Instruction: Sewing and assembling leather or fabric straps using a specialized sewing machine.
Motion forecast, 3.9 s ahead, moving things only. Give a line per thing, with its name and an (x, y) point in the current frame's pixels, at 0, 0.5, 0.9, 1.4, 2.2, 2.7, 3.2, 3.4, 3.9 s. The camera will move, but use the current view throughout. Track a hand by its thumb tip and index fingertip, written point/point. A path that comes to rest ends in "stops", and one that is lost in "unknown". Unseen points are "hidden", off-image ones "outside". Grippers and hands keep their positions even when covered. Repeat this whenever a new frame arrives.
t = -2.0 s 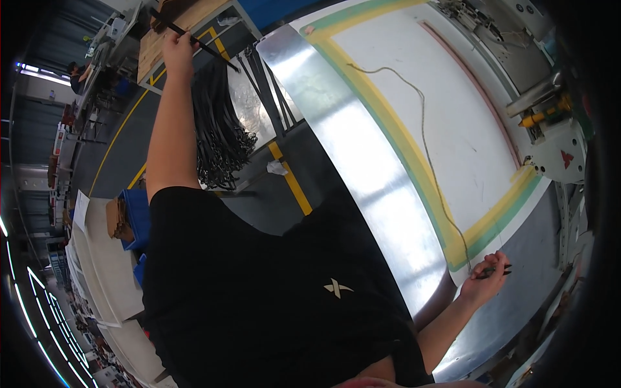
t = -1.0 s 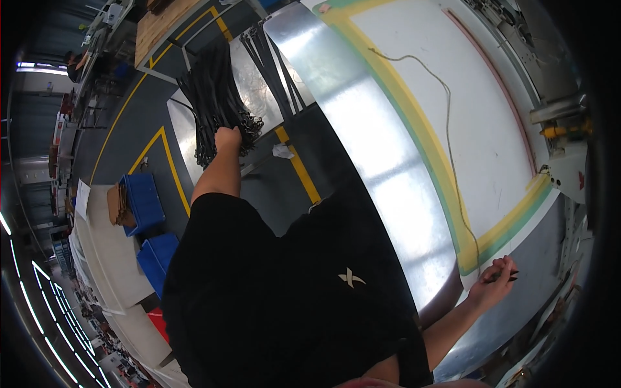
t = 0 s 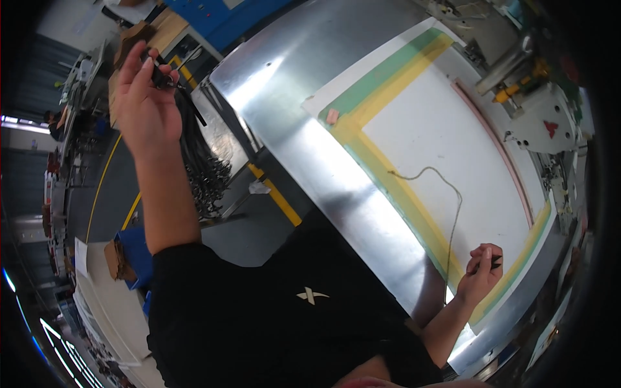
black leather strap with clasp: (182, 92) (480, 212) (494, 198) (496, 185) (516, 187) stops
black thread snips on a cord: (490, 264) (465, 257) (517, 244) (490, 181) (490, 161) stops
left hand: (145, 63)/(143, 44) (444, 223)/(474, 230) (458, 159)/(457, 157) (470, 159)/(485, 165) (474, 134)/(481, 135) (472, 134)/(485, 136) stops
right hand: (489, 249)/(483, 247) (448, 245)/(463, 229) (512, 234)/(516, 233) (485, 182)/(487, 169) (495, 162)/(488, 149) stops

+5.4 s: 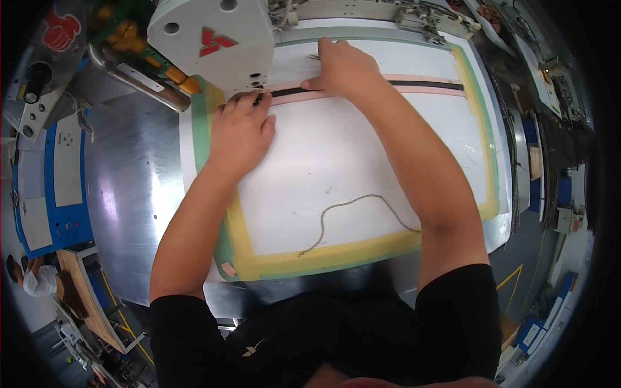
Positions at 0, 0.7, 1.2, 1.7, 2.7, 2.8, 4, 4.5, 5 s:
black leather strap with clasp: (390, 82) (360, 83) (367, 83) (358, 83) (394, 84) (395, 84) (363, 83) (370, 84) (364, 83)
black thread snips on a cord: (318, 58) (449, 70) (473, 92) (394, 99) (294, 61) (295, 63) (296, 69) (283, 70) (297, 83)
right hand: (308, 86)/(327, 56) (430, 84)/(449, 67) (468, 86)/(466, 85) (402, 98)/(391, 86) (284, 87)/(304, 69) (288, 87)/(308, 70) (278, 88)/(280, 87) (267, 87)/(273, 90) (283, 105)/(285, 106)

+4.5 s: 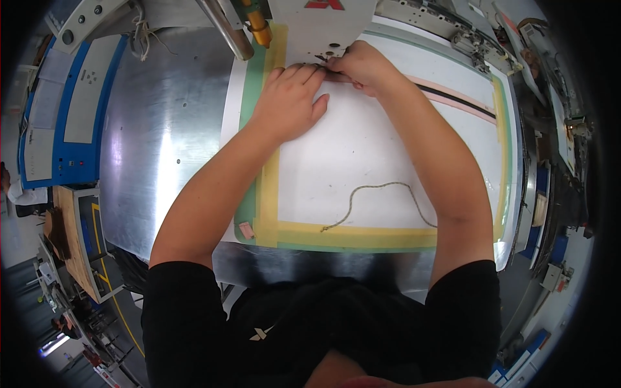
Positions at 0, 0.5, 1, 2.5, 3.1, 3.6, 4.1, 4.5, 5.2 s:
black leather strap with clasp: (423, 88) (418, 86) (419, 85) (412, 81) (411, 80) (409, 80) (410, 80) (408, 80) (420, 84)
black thread snips on a cord: (345, 52) (357, 67) (357, 90) (345, 89) (344, 89) (345, 89) (345, 88) (346, 87) (387, 93)
left hand: (324, 96)/(323, 74) (323, 98)/(329, 79) (320, 93)/(322, 73) (327, 97)/(318, 65) (326, 95)/(318, 65) (327, 95)/(318, 65) (326, 95)/(318, 65) (330, 97)/(320, 67) (342, 97)/(333, 68)
right hand: (327, 64)/(330, 68) (339, 83)/(340, 85) (356, 93)/(351, 75) (356, 88)/(340, 70) (355, 88)/(337, 67) (356, 88)/(339, 70) (357, 88)/(339, 69) (355, 87)/(344, 70) (400, 95)/(392, 78)

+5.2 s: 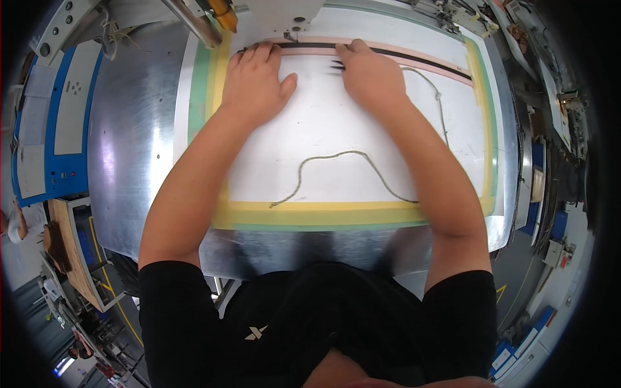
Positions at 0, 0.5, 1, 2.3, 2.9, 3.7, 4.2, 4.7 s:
black leather strap with clasp: (375, 50) (374, 49) (364, 48) (360, 45) (352, 42) (336, 40) (331, 39) (330, 40)
black thread snips on a cord: (342, 65) (337, 65) (392, 69) (437, 80) (425, 79) stops
left hand: (292, 75)/(281, 48) (320, 76)/(305, 45) (327, 76)/(312, 44) (362, 80)/(342, 46) (403, 89)/(390, 50) (405, 89)/(393, 52) (401, 85)/(389, 49) (299, 66)/(285, 40)
right hand: (354, 65)/(346, 49) (351, 66)/(339, 50) (405, 72)/(390, 53) (449, 86)/(437, 63) (438, 81)/(430, 62) (434, 81)/(424, 61) (430, 80)/(420, 60) (436, 81)/(424, 61)

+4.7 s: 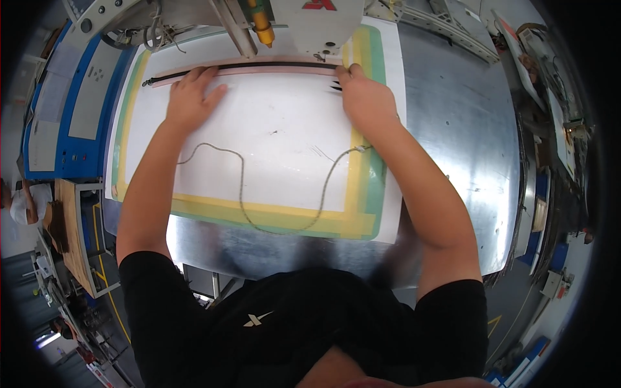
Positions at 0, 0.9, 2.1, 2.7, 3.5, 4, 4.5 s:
black leather strap with clasp: (241, 65) (250, 64) (289, 63) (376, 69) (386, 70) stops
black thread snips on a cord: (340, 86) (352, 82) (392, 92) (346, 82) (332, 80) (327, 80) (308, 79)
right hand: (352, 88)/(343, 71) (356, 81)/(356, 71) (393, 93)/(392, 77) (357, 86)/(351, 66) (345, 81)/(342, 72) (339, 81)/(334, 68) (320, 80)/(310, 63)

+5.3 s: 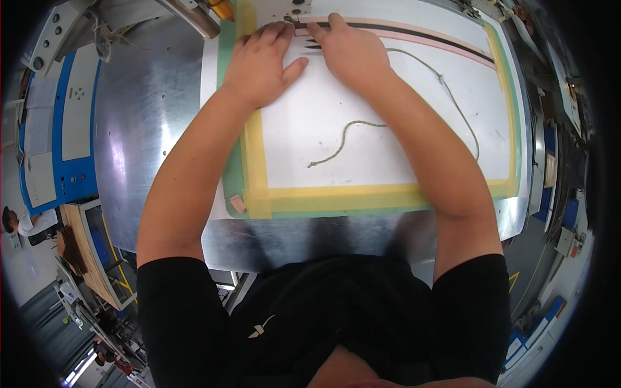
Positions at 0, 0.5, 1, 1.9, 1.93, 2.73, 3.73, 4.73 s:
black leather strap with clasp: (393, 29) (390, 29) (386, 30) (381, 28) (382, 29) (367, 28) (357, 26) (344, 21)
black thread snips on a cord: (318, 45) (317, 46) (313, 47) (311, 48) (311, 48) (337, 46) (374, 47) (404, 48)
right hand: (331, 44)/(313, 26) (331, 46)/(317, 27) (326, 46)/(313, 28) (329, 47)/(314, 30) (328, 48)/(314, 30) (351, 46)/(342, 31) (392, 49)/(374, 30) (420, 52)/(405, 33)

